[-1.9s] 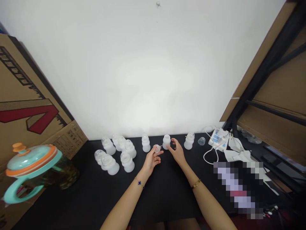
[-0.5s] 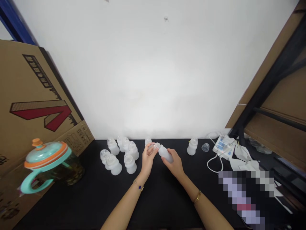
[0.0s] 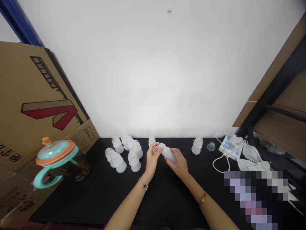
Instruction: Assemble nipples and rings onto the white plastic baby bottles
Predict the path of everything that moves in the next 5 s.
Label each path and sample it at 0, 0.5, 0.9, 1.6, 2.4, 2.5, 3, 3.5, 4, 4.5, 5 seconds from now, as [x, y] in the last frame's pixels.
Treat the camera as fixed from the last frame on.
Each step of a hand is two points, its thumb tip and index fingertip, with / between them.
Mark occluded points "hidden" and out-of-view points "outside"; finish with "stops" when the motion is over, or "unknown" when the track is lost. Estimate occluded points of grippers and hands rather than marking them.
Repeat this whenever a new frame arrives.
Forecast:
right hand: [167, 157]/[168, 149] [167, 157]/[169, 149] [167, 157]/[168, 148] [167, 157]/[168, 149] [166, 158]/[169, 150] [166, 158]/[168, 151] [166, 158]/[168, 151] [166, 157]/[168, 151] [166, 158]/[168, 151] [167, 157]/[168, 152] [167, 156]/[163, 153]

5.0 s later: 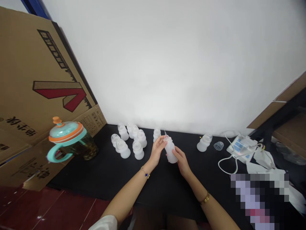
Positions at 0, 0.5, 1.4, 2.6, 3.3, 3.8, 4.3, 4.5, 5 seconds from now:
white plastic baby bottle: [171, 150] [171, 151] [172, 152] [173, 152] [172, 148] [169, 152] [169, 153] [169, 153] [168, 157]
left hand: [167, 141]/[168, 137] [167, 140]/[168, 137] [166, 140]/[169, 137] [168, 141]/[170, 137] [170, 143]/[169, 138] [170, 143]/[169, 143] [171, 146]/[169, 146] stops
right hand: [172, 149]/[168, 146] [174, 148]/[168, 147] [175, 147]/[168, 149] [176, 146]/[168, 148] [168, 153]/[170, 146] [167, 156]/[168, 146] [164, 158]/[166, 151] [164, 159]/[165, 151] [164, 160]/[164, 157]

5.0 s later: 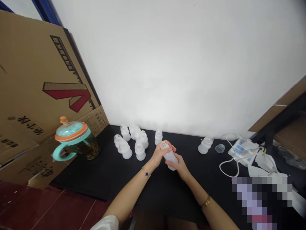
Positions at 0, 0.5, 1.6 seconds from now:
right hand: [166, 161]/[165, 158] [168, 161]/[165, 163] [166, 157]/[169, 149]

